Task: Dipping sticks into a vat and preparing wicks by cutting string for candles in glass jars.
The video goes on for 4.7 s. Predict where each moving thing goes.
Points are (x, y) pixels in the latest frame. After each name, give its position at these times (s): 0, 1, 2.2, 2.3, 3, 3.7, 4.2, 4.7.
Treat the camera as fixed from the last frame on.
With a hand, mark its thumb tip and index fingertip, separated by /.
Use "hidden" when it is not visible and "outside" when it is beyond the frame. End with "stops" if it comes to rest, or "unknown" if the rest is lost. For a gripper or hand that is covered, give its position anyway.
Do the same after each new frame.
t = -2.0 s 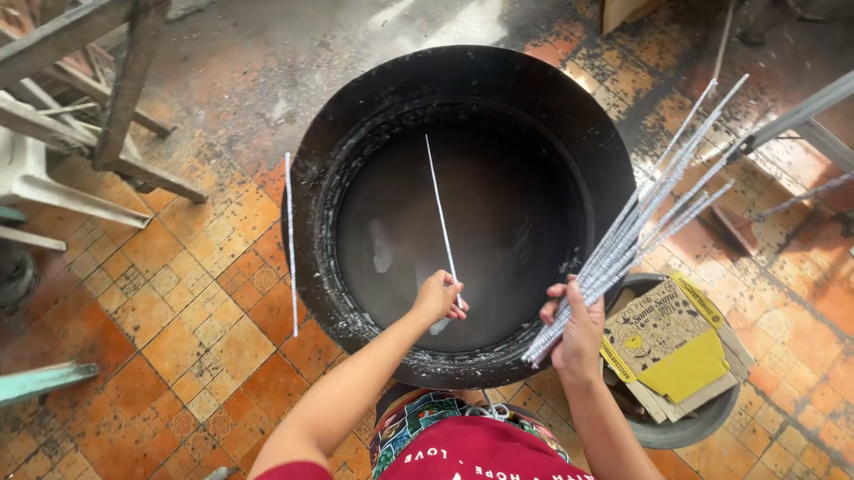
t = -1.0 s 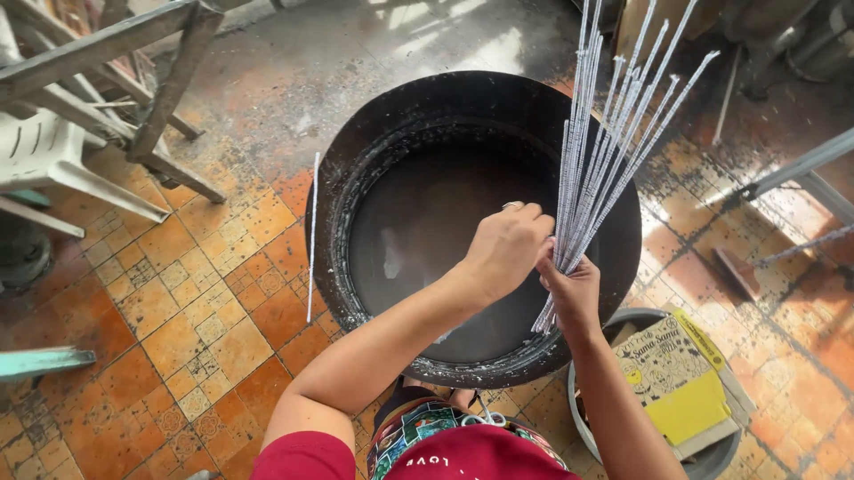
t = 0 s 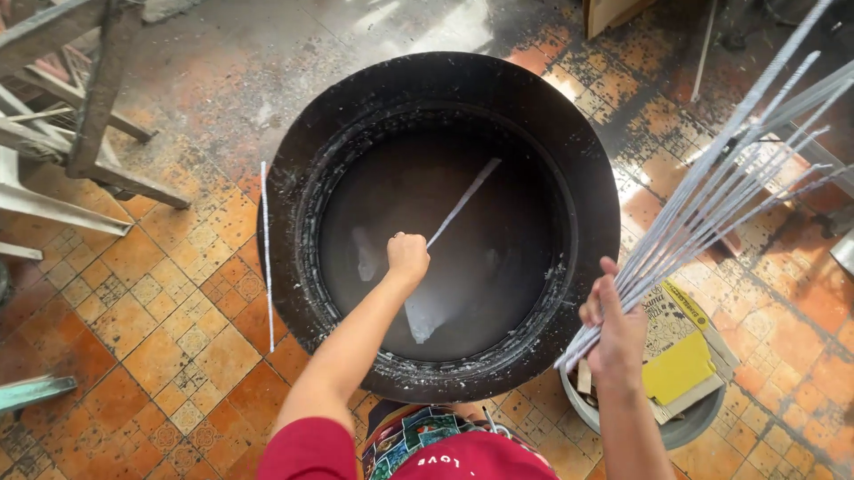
bundle of white wicks: (674, 227) (471, 216) (458, 232) (473, 236) (625, 245) (570, 220) (642, 215) (673, 223)
single white wick: (454, 213) (294, 244) (272, 256) stops
single white wick: hidden hidden hidden hidden (459, 203) (535, 274) (530, 282) (463, 225)
left hand: (419, 253)/(418, 255) (282, 304)/(286, 317) (421, 353)/(427, 345) (431, 357)/(436, 351) (448, 254)/(448, 258) (525, 272)/(525, 257) (460, 299)/(457, 297) (434, 252)/(431, 256)
right hand: (606, 278)/(602, 264) (443, 295)/(440, 276) (436, 289)/(438, 286) (445, 289)/(446, 285) (577, 299)/(571, 293) (517, 288)/(528, 276) (575, 270)/(572, 268) (606, 275)/(603, 262)

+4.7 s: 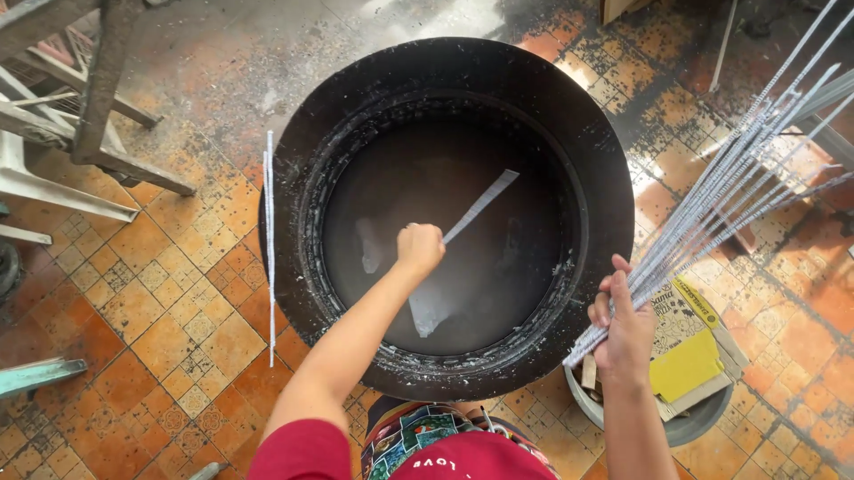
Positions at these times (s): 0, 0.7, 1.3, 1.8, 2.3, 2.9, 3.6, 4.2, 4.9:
bundle of white wicks: (694, 220) (600, 209) (454, 224) (452, 229) (492, 227) (603, 231) (628, 224) (655, 175) (716, 216)
single white wick: (470, 216) (496, 282) (259, 243) (261, 247) hidden hidden hidden hidden hidden
single white wick: hidden hidden hidden hidden hidden (480, 205) (501, 253) (550, 237) (557, 246)
left hand: (440, 244)/(436, 247) (477, 302)/(475, 299) (255, 290)/(267, 309) (255, 287)/(263, 295) (453, 362)/(455, 344) (462, 318)/(458, 314) (476, 277)/(480, 279) (488, 260)/(471, 253) (438, 268)/(436, 268)
right hand: (619, 274)/(616, 259) (547, 288)/(539, 276) (434, 305)/(430, 295) (437, 305)/(430, 295) (463, 289)/(458, 286) (551, 284)/(540, 278) (561, 289)/(563, 288) (570, 230)/(570, 232) (650, 240)/(642, 230)

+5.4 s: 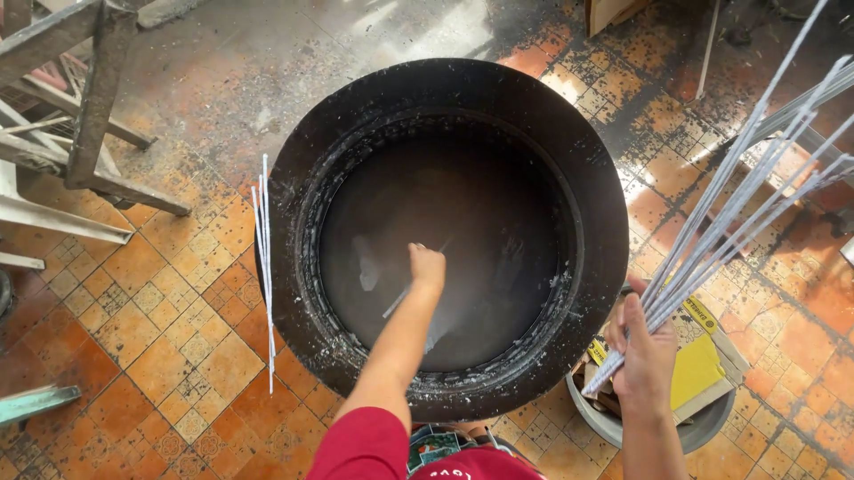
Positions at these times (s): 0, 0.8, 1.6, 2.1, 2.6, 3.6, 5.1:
bundle of white wicks: (694, 247) (539, 213) (412, 229) (435, 234) (521, 236) (575, 198) (660, 247)
single white wick: (416, 280) (390, 282) (277, 232) (266, 231) stops
single white wick: hidden hidden hidden hidden (489, 187) (540, 259) (439, 277)
left hand: (434, 264)/(434, 266) (359, 313)/(365, 312) (244, 275)/(256, 277) (396, 337)/(401, 330) (453, 337)/(453, 327) (529, 262)/(529, 258) (438, 286)/(439, 284)
right hand: (627, 298)/(624, 282) (496, 284)/(493, 271) (409, 290)/(402, 288) (407, 295)/(407, 289) (487, 278)/(483, 273) (522, 266)/(527, 263) (604, 291)/(603, 271)

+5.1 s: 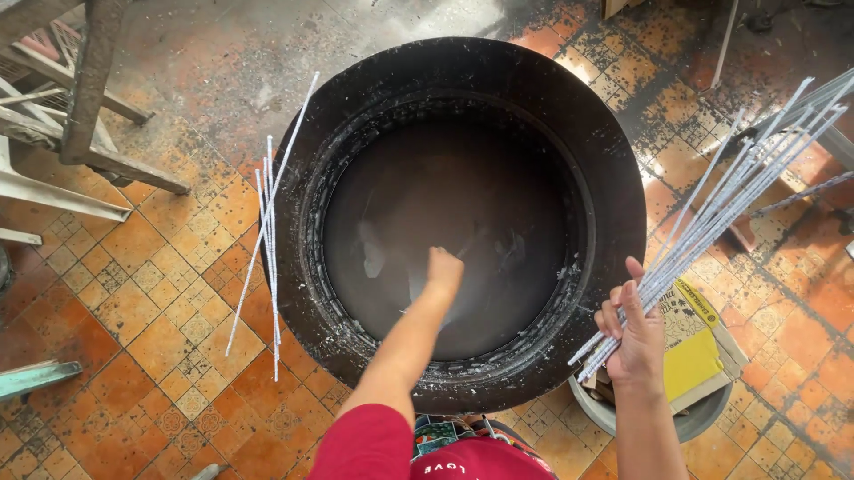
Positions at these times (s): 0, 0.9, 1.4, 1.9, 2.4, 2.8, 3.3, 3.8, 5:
bundle of white wicks: (694, 240) (466, 219) (446, 229) (465, 234) (520, 232) (618, 246) (622, 242) (604, 190) (649, 249)
single white wick: (451, 263) (248, 239) (257, 218) (262, 222) (262, 222) hidden hidden hidden hidden
single white wick: hidden hidden hidden hidden hidden (447, 231) (515, 276) (502, 250) (470, 251)
left hand: (448, 272)/(449, 270) (249, 289)/(258, 296) (265, 271)/(263, 278) (429, 337)/(436, 327) (455, 349)/(455, 338) (436, 281)/(435, 284) (492, 287)/(494, 286) (510, 262)/(507, 256) (469, 279)/(472, 280)
right hand: (633, 283)/(630, 263) (442, 281)/(437, 261) (438, 282)/(430, 282) (439, 291)/(434, 282) (480, 280)/(475, 271) (572, 285)/(560, 277) (581, 293)/(571, 290) (550, 259)/(544, 255) (598, 305)/(592, 287)

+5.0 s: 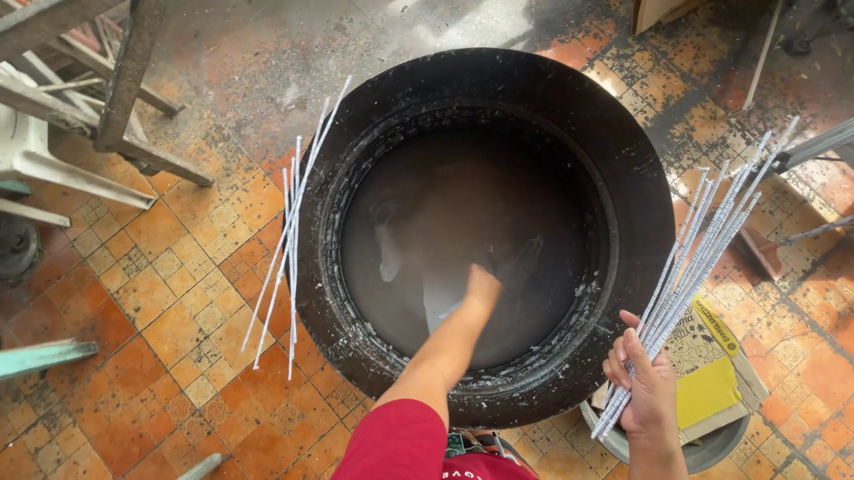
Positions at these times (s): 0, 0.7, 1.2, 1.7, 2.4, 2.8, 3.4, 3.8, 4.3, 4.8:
bundle of white wicks: (683, 280) (525, 252) (507, 260) (480, 267) (473, 283) (544, 281) (653, 284) (657, 270) (676, 205) (713, 245)
single white wick: (490, 264) (310, 256) (298, 235) (287, 243) hidden hidden hidden hidden hidden hidden
single white wick: hidden hidden hidden hidden (435, 351) (488, 342) (493, 220) (542, 282) (575, 283) (562, 275)
left hand: (487, 292)/(490, 293) (292, 301)/(311, 302) (291, 265)/(296, 275) (286, 275)/(287, 284) (424, 365)/(429, 375) (463, 375)/(468, 368) (465, 267)/(470, 267) (514, 286)/(523, 286) (581, 288)/(570, 285) (475, 270)/(472, 266)
right hand: (627, 333)/(620, 315) (495, 316)/(490, 296) (481, 321)/(475, 303) (471, 321)/(461, 316) (446, 332)/(443, 325) (503, 326)/(504, 320) (605, 327)/(598, 321) (604, 322)/(601, 318) (592, 279)/(593, 280) (645, 276)/(636, 272)

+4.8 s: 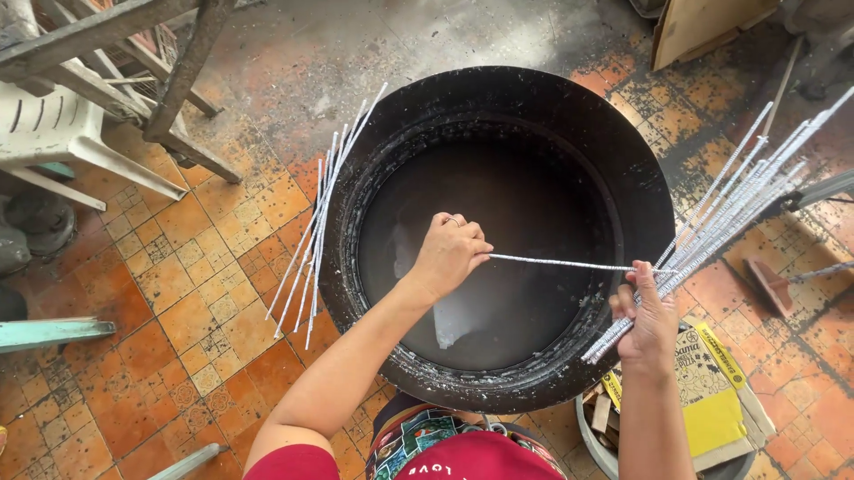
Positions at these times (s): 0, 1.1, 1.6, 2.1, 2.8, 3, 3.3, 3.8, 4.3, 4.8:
bundle of white wicks: (707, 237) (802, 357) (820, 402) (800, 389) (667, 284) (634, 267) (640, 293) (576, 312) (607, 284) (687, 228)
single white wick: (567, 263) (547, 276) (660, 327) (645, 348) (645, 334) stops
single white wick: hidden hidden hidden hidden hidden hidden (563, 221) (511, 267) (528, 264) (557, 266)
left hand: (487, 256)/(484, 252) (522, 294)/(524, 296) (613, 367)/(607, 365) (601, 377)/(595, 378) (574, 358)/(571, 359) (559, 349)/(552, 341) (522, 306)/(520, 304) (484, 292)/(493, 289) (532, 251)/(527, 248) (517, 238)/(502, 233)
right hand: (644, 265)/(636, 262) (740, 366)/(728, 354) (750, 404)/(739, 388) (744, 396)/(731, 378) (607, 322)/(604, 307) (573, 317)/(571, 308) (591, 316)/(586, 308) (531, 350)/(519, 341) (555, 327)/(549, 319) (591, 262)/(592, 270)

